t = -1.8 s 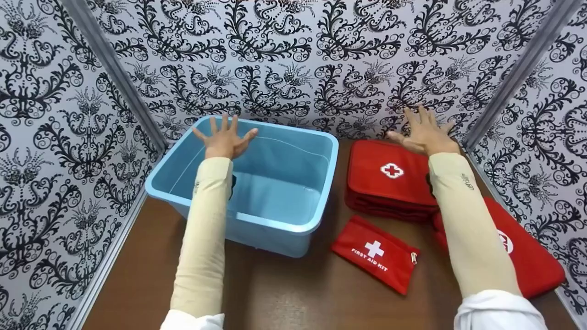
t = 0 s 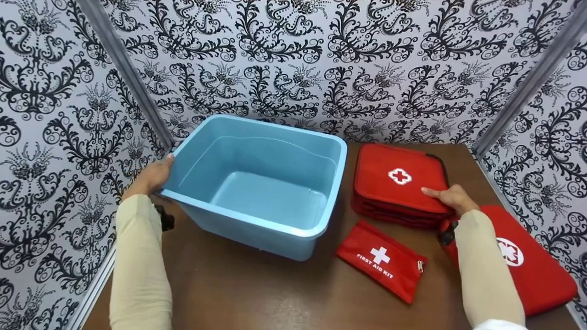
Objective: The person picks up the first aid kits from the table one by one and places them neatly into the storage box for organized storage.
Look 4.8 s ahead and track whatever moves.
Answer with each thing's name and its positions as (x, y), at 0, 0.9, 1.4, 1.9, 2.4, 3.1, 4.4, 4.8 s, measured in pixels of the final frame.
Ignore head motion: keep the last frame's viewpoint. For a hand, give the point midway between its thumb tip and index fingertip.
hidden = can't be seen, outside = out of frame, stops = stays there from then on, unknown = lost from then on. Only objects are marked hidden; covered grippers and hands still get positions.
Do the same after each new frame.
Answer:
red fabric first aid bag with black trim: (399, 182) (399, 182) (399, 182) (399, 182) (396, 182) (392, 182) (398, 172) (408, 159)
right hand: (438, 192) (431, 199) (431, 197) (431, 197) (425, 197) (429, 200) (436, 190) (450, 180)

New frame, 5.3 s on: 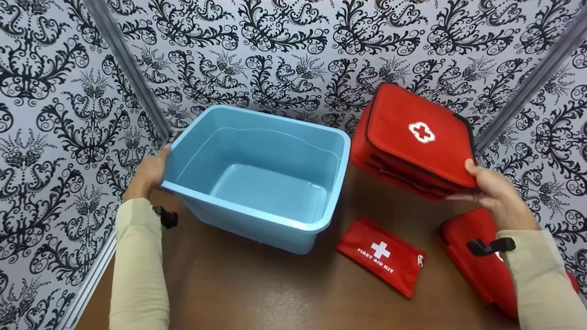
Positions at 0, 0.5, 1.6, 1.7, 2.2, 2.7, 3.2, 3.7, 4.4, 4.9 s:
red fabric first aid bag with black trim: (415, 141) hidden (340, 115) (333, 116) (302, 123) (276, 127) (266, 152) (263, 157) (253, 168) (252, 171)

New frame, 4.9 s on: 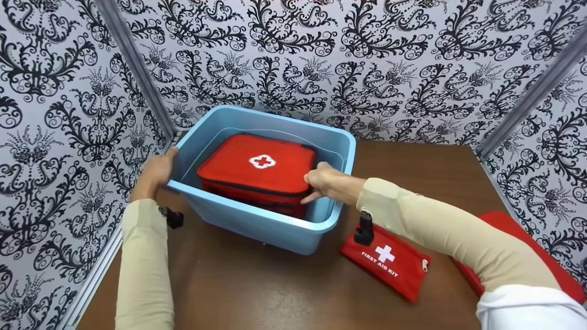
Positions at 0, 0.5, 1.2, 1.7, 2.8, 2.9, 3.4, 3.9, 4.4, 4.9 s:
red fabric first aid bag with black trim: (259, 171) (256, 172) (252, 175) (253, 176) (249, 182) stops
right hand: (313, 181) (311, 178) (296, 181) (289, 187) (288, 187) (292, 184) (319, 164) (360, 177) (392, 201) (433, 221)

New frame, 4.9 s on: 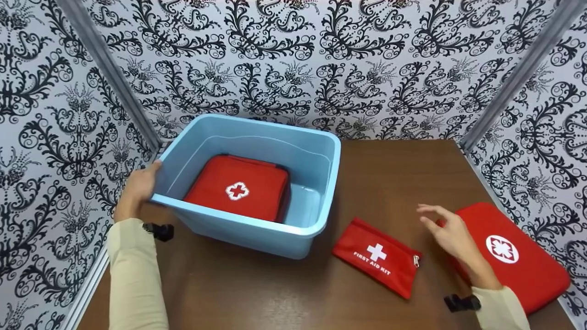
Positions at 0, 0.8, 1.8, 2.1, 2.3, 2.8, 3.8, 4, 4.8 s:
red hard-shell first aid case with round logo: (501, 256) (501, 256) (501, 256) (501, 257) hidden hidden (477, 239) (469, 233) (440, 205)
right hand: (420, 216) (486, 236) (552, 288) (545, 292) unknown

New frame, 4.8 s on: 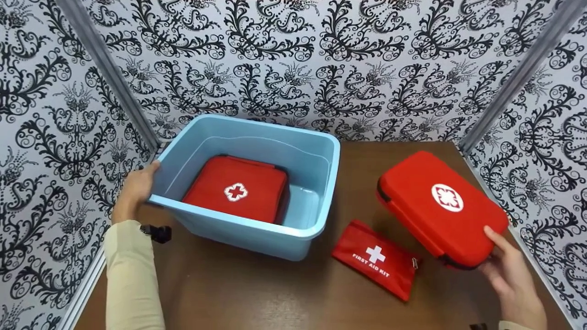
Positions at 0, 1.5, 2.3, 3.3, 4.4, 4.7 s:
red hard-shell first aid case with round logo: (442, 207) (381, 182) (330, 184) (288, 164) (240, 162) (227, 167)
right hand: (487, 231) (429, 205) (381, 203) (339, 173) (279, 158) (265, 160)

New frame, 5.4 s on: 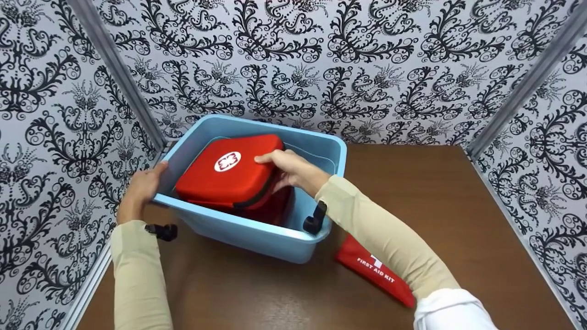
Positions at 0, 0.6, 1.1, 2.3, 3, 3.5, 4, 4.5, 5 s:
red hard-shell first aid case with round logo: (229, 171) (226, 171) (229, 176) (238, 183) stops
right hand: (259, 163) (255, 163) (263, 174) (282, 177) (283, 175) (298, 160) (333, 157) (366, 191) (376, 224)

